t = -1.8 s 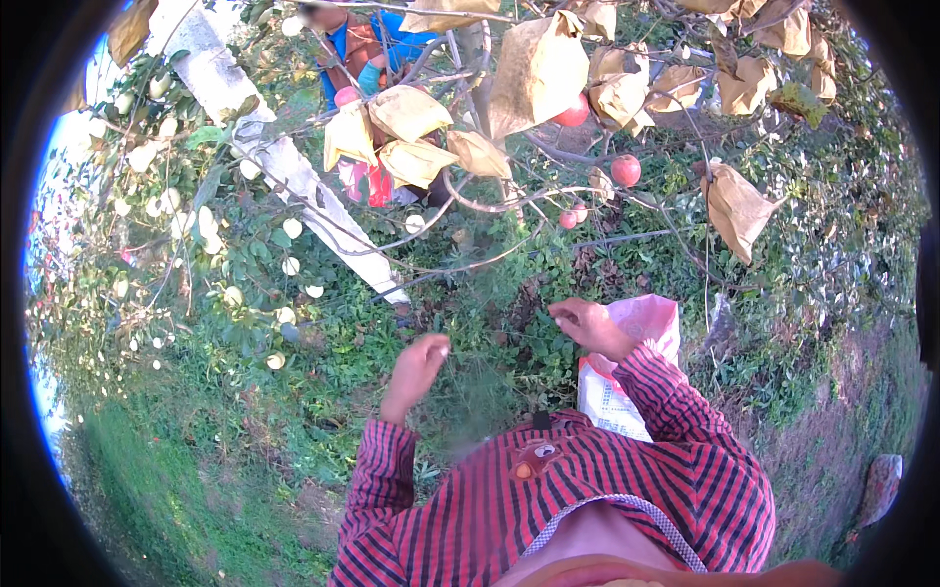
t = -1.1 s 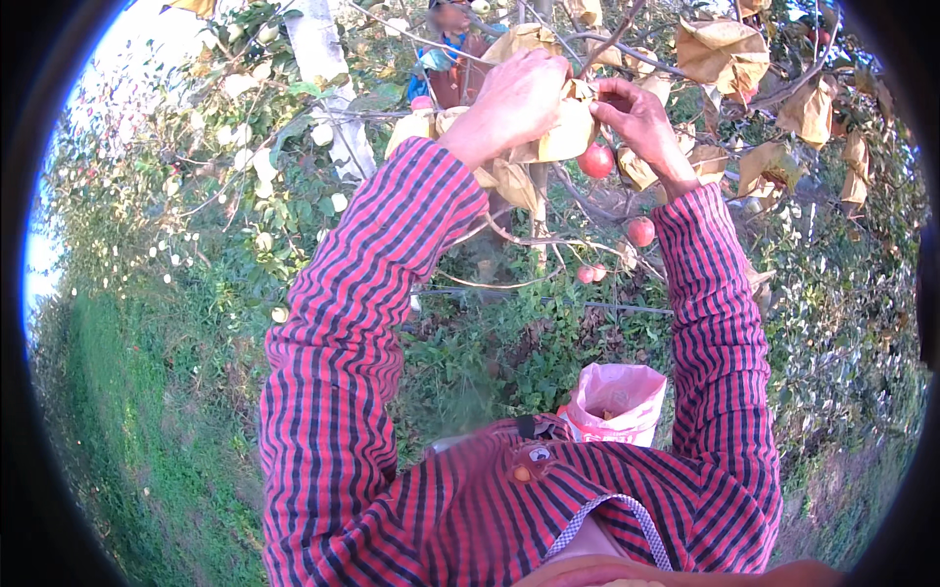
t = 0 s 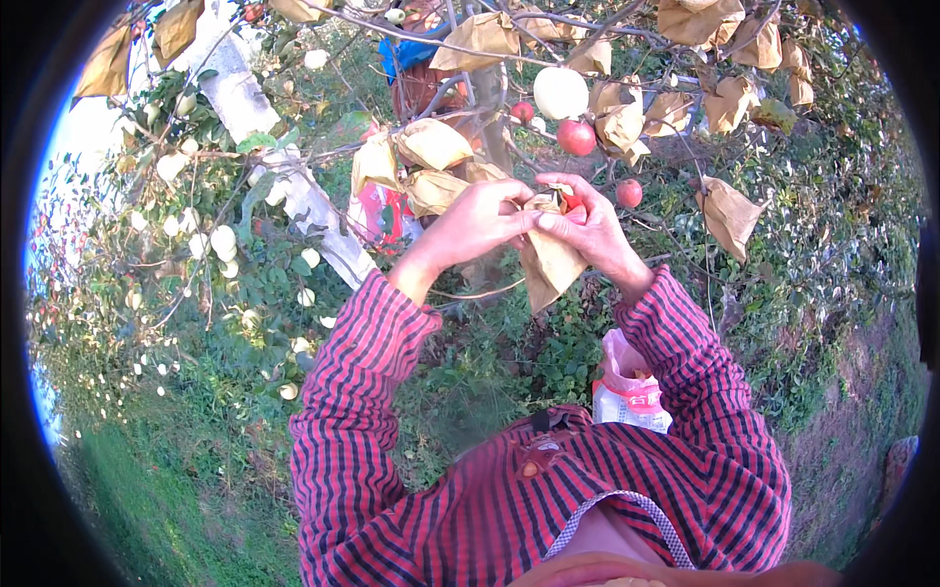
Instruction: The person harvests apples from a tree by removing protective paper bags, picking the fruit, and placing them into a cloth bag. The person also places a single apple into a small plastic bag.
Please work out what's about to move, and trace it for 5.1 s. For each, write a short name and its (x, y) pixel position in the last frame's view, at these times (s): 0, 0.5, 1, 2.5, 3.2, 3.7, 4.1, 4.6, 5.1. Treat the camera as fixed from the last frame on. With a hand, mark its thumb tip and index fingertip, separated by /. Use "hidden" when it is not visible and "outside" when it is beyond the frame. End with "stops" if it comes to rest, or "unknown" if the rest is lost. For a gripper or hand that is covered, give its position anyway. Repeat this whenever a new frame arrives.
brown paper fruit bags: (549, 257) (594, 383) (620, 382) (629, 392) (583, 366) (605, 390) (633, 215) (638, 148) (628, 154)
brown paper fruit bag: (477, 41) (499, 38) (490, 35) (453, 81) (585, 331) hidden hidden hidden hidden
brown paper fruit bag: (620, 128) (620, 128) (620, 128) (620, 128) (620, 128) (614, 121) (611, 122) (605, 128) (599, 134)
left hand: (529, 209)/(529, 197) (479, 38)/(501, 17) (486, 34)/(491, 25) (428, 100)/(422, 84) (607, 295)/(601, 281) (605, 128)/(592, 108) (583, 128)/(578, 112) (601, 133)/(582, 115) (600, 148)/(589, 135)
right hand: (545, 217)/(540, 190) (593, 354)/(594, 347) (627, 356)/(623, 356) (642, 358)/(640, 357) (594, 346)/(600, 312) (630, 370)/(630, 354) (650, 166)/(651, 132) (619, 125)/(591, 103) (623, 106)/(611, 95)

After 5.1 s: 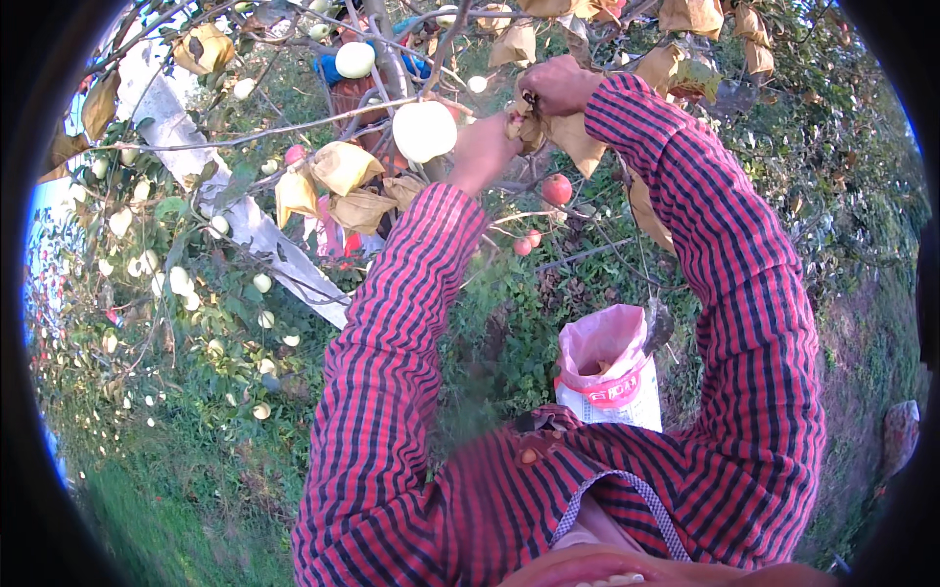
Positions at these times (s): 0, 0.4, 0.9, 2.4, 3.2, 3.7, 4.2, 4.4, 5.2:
brown paper fruit bags: (577, 141) (604, 114) (563, 308) (418, 241) (454, 308) (435, 294) (397, 229) (375, 209) (416, 253)
brown paper fruit bag: (529, 126) (548, 97) (523, 276) hidden hidden hidden hidden hidden hidden
brown paper fruit bag: (405, 191) (405, 191) (405, 191) (408, 194) (445, 300) hidden hidden hidden hidden
left hand: (528, 143)/(516, 129) (533, 192)/(528, 177) (503, 270)/(503, 255) (397, 188)/(395, 180) (457, 258)/(462, 245) (336, 146)/(337, 160) (330, 156)/(335, 162) (333, 156)/(337, 166) (348, 166)/(346, 162)
right hand: (555, 93)/(542, 82) (588, 71)/(594, 63) (551, 280)/(527, 263) (421, 200)/(423, 183) (470, 288)/(465, 260) (433, 260)/(423, 219) (351, 192)/(334, 152) (350, 170)/(341, 146) (393, 211)/(385, 200)

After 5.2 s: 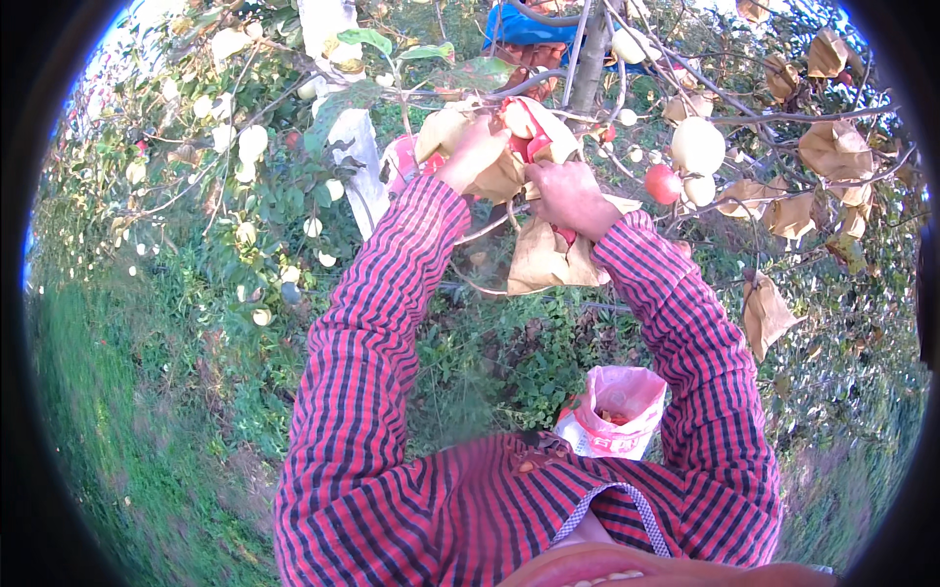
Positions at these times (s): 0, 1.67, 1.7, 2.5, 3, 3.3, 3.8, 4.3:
pink and white sack: (614, 414) (614, 414) (614, 414) (614, 414) (614, 414) (636, 429) (620, 421) (574, 444)
brown paper fruit bags: (558, 252) (697, 479) (695, 480) (623, 403) (604, 468) stops
red paper liner: (521, 135) (453, 152) (467, 178) (477, 424) (469, 445) (468, 429) (478, 412) (382, 392)
left hand: (510, 130)/(505, 124) (452, 125)/(445, 137) (460, 154)/(453, 165) (475, 416)/(479, 414) (468, 436)/(468, 435) (465, 419)/(468, 417) (477, 401)/(478, 398) (380, 384)/(383, 384)
right hand: (543, 199)/(539, 184) (702, 419)/(702, 417) (698, 421)/(698, 419) (597, 378)/(599, 379) (604, 446)/(603, 451) (618, 484)/(616, 494) (552, 487)/(556, 488) (547, 486)/(554, 485)

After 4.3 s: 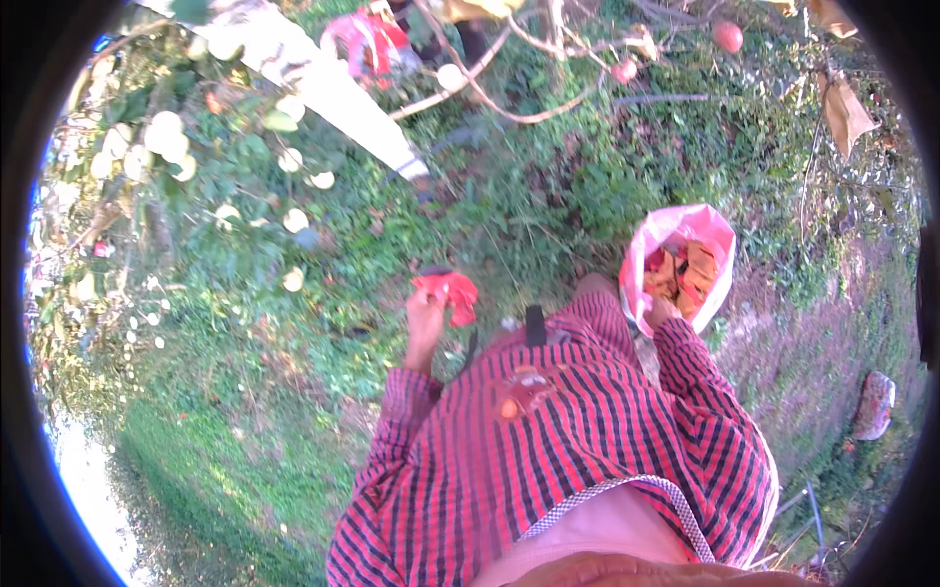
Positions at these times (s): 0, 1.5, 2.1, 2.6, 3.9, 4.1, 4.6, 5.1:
pink and white sack: (679, 269) (748, 144) stops
red paper liner: (449, 292) outside outside outside hidden hidden hidden hidden
yellowish paper fruit bags: hidden outside outside outside (533, 6) (528, 9) (537, 13) (542, 5)
brown paper fruit bag: hidden hidden hidden hidden outside outside outside (493, 3)
left hand: (444, 284)/(446, 282) outside outside outside (452, 3)/outside (472, 2)/outside outside (494, 6)/outside
right hand: (648, 311)/(653, 307) outside outside outside outside outside outside outside

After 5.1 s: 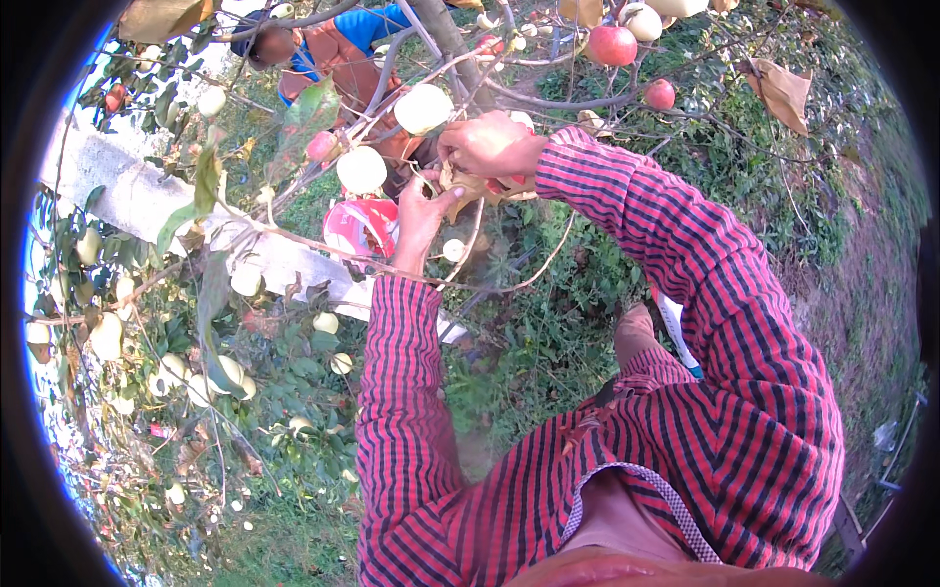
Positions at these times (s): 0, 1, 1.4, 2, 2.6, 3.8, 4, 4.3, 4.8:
yellowish paper fruit bags: (502, 186) (544, 230) (499, 204) (494, 206) (497, 214) (543, 278) (580, 251) (658, 223) (693, 279)
brown paper fruit bag: (461, 186) (448, 181) (447, 174) (450, 186) (456, 188) (510, 258) (558, 217) hidden hidden
left hand: (464, 191)/(449, 176) (436, 226)/(420, 208) (433, 204)/(419, 189) (464, 215)/(456, 201) (445, 171)/(443, 157) (499, 250)/(498, 240) (545, 242)/(542, 216) (516, 280)/(519, 271) (514, 315)/(515, 311)
right hand: (458, 156)/(454, 150) (510, 199)/(510, 183) (459, 172)/(447, 142) (463, 168)/(460, 161) (468, 173)/(456, 159) (530, 241)/(522, 239) (581, 220)/(575, 223) (671, 226)/(674, 230) (684, 279)/(688, 283)

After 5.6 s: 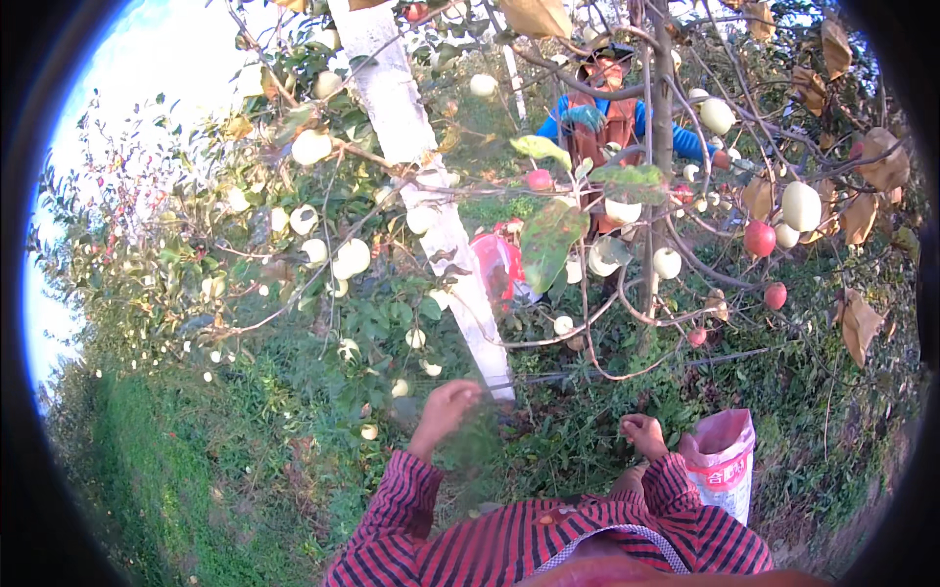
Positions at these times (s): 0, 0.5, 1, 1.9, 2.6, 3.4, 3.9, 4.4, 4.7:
brown paper bag with red lining: (536, 15) (533, 3) (547, 10) (581, 91) (514, 229) (486, 409) (519, 396) (541, 433) (610, 357)
pale yellow apple: hidden hidden hidden hidden hidden (438, 423) (448, 433) (459, 442) (466, 474)
left hand: (465, 390)/(473, 383) (465, 94)/(468, 82) outside (538, 77)/(537, 74) (441, 216)/(428, 189) (434, 433)/(416, 414) (471, 453)/(459, 425) (429, 434)/(461, 422) (437, 462)/(462, 457)
right hand: (629, 417)/(625, 416) (540, 10)/outside outside (529, 3)/outside (483, 239)/(497, 171) (449, 397)/(440, 395) (492, 388)/(480, 395) (498, 407)/(490, 416) (579, 351)/(557, 353)

